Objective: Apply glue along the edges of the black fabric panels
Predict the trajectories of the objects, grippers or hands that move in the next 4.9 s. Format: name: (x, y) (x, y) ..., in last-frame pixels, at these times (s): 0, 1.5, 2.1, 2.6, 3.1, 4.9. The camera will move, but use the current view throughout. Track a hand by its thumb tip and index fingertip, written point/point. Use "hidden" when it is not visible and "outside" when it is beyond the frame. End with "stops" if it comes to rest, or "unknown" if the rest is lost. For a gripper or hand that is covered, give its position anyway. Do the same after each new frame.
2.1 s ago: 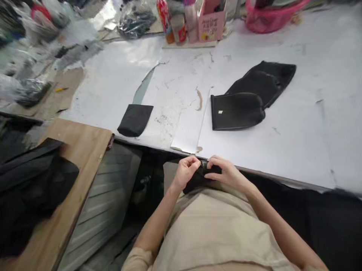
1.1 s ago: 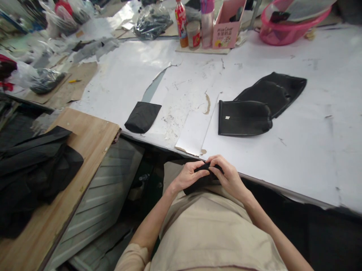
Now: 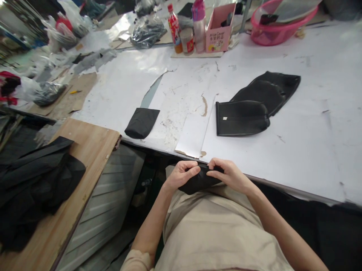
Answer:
black fabric cover: (200, 179) (205, 170) (204, 177) (205, 176) (176, 137) (136, 120)
black fabric cover: (242, 119) (242, 119) (242, 119) (242, 119) (242, 119) (199, 156)
left hand: (200, 167)/(193, 177) (182, 159)/(183, 166) (195, 157)/(190, 167) (201, 157)/(197, 164) (154, 134)/(156, 135) (194, 169)/(190, 161)
right hand: (207, 171)/(212, 173) (225, 148)/(228, 159) (216, 145)/(223, 157) (212, 152)/(219, 161) (223, 136)/(220, 136) (229, 159)/(222, 149)

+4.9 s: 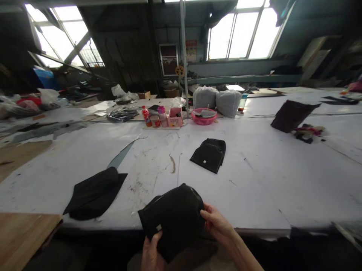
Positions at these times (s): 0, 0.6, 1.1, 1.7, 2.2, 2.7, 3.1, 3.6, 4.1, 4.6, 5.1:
black fabric cover: (173, 221) (172, 231) (177, 234) (194, 226) (192, 239) (179, 237) (177, 240) stops
left hand: (168, 242)/(163, 231) (158, 249)/(156, 238) (149, 241)/(134, 225) (166, 254)/(168, 259) (158, 221)/(153, 214) (152, 229)/(155, 233) (150, 231)/(152, 236) (149, 233)/(152, 237) (149, 234)/(153, 240) (148, 235)/(151, 245) (144, 235)/(150, 245)
right hand: (198, 213)/(192, 204) (189, 219)/(185, 210) (190, 229)/(185, 220) (208, 210)/(206, 204) (196, 213)/(191, 209) (204, 201)/(194, 201) (196, 240)/(195, 227) (195, 214)/(199, 217) (196, 208)/(199, 216) (194, 209)/(200, 216) (195, 211)/(200, 218)

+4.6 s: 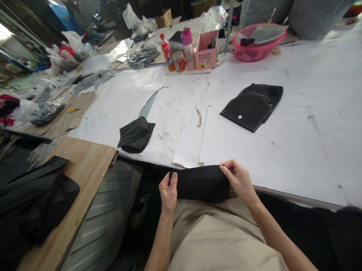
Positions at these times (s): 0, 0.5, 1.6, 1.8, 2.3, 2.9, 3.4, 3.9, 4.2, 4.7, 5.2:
black fabric cover: (201, 184) (201, 184) (207, 191) (207, 191) (210, 192) (213, 193) (212, 193) (213, 192) (212, 191) (205, 187) (203, 185)
left hand: (175, 174)/(178, 180) (173, 173)/(178, 179) (203, 174)/(203, 182) (208, 176)/(206, 182) (208, 177)/(206, 181) (213, 180)/(210, 184) (211, 179)/(208, 183) (214, 181)/(212, 182) (213, 181)/(212, 181) (199, 174)/(195, 180) (187, 172)/(184, 181)
right hand: (221, 165)/(225, 171) (221, 167)/(226, 173) (210, 184)/(213, 183) (211, 184)/(213, 185) (212, 184)/(213, 184) (216, 180)/(213, 175) (215, 186)/(216, 184) (217, 176)/(218, 179) (216, 177)/(218, 180) (218, 181)/(218, 179) (221, 175)/(225, 182)

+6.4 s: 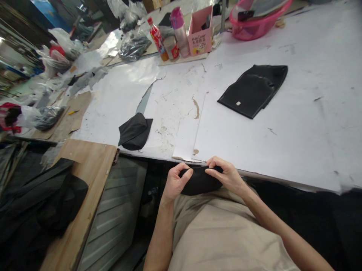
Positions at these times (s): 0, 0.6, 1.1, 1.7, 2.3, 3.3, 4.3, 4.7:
black fabric cover: (199, 180) (198, 180) (197, 180) (204, 179) (202, 185) (207, 188) stops
left hand: (191, 169)/(188, 177) (183, 169)/(179, 176) (182, 170)/(178, 177) (199, 172)/(199, 181) (204, 173)/(200, 178) (206, 176)/(204, 180) (208, 175)/(205, 179) (207, 171)/(205, 178)
right hand: (207, 169)/(212, 172) (213, 167)/(218, 169) (210, 165)/(218, 169) (200, 176)/(207, 176) (203, 180)/(208, 181) (210, 176)/(207, 169) (212, 171)/(210, 171) (211, 176)/(214, 177)

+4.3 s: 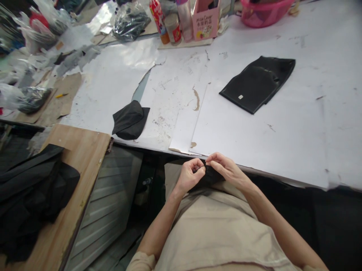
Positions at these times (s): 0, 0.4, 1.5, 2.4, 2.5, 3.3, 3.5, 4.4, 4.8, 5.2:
black fabric cover: (206, 177) (204, 179) (198, 178) (193, 173) (193, 173) (195, 174) (197, 174) (208, 166) (203, 161) (194, 147)
left hand: (205, 168)/(201, 171) (204, 163)/(201, 170) (203, 171)/(194, 175) (180, 161)/(177, 170) (180, 160)/(177, 170) (169, 157)/(166, 166) (169, 158)/(169, 167) (192, 160)/(181, 169) (182, 159)/(185, 154) (168, 141)/(174, 136)
right hand: (209, 164)/(207, 164) (208, 169)/(211, 170) (203, 168)/(206, 170) (204, 164)/(209, 168) (203, 164)/(209, 168) (215, 148)/(219, 159) (216, 148)/(219, 158) (221, 146)/(232, 158) (230, 133)/(226, 145) (219, 145)/(222, 154)

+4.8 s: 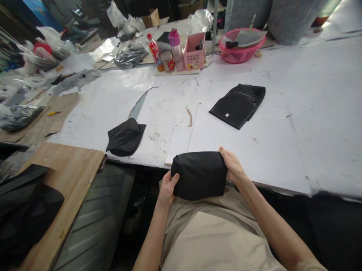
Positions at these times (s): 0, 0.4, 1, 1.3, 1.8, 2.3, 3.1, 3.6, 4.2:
black fabric cover: (199, 175) (189, 162) (137, 134) (138, 131) stops
black fabric cover: (234, 108) (234, 108) (234, 108) (236, 104) (205, 154) (201, 173) (181, 184) (187, 181) (188, 179)
black fabric cover: (256, 95) (256, 95) (256, 95) (258, 93) (231, 139) (228, 150) (230, 146) stops
left hand: (179, 173)/(181, 168) (165, 157)/(170, 152) (119, 137)/(126, 135) (160, 158)/(158, 158) (199, 162)/(197, 161) (184, 169)/(184, 171) (168, 186)/(167, 182) (177, 186)/(176, 180) (184, 183)/(181, 170)
right hand: (221, 147)/(219, 158) (212, 158)/(216, 167) (239, 130)/(240, 129) (234, 123)/(231, 125) (205, 176)/(204, 178) (233, 143)/(229, 144) (239, 137)/(235, 134) (206, 170)/(210, 167) (199, 181)/(205, 179)

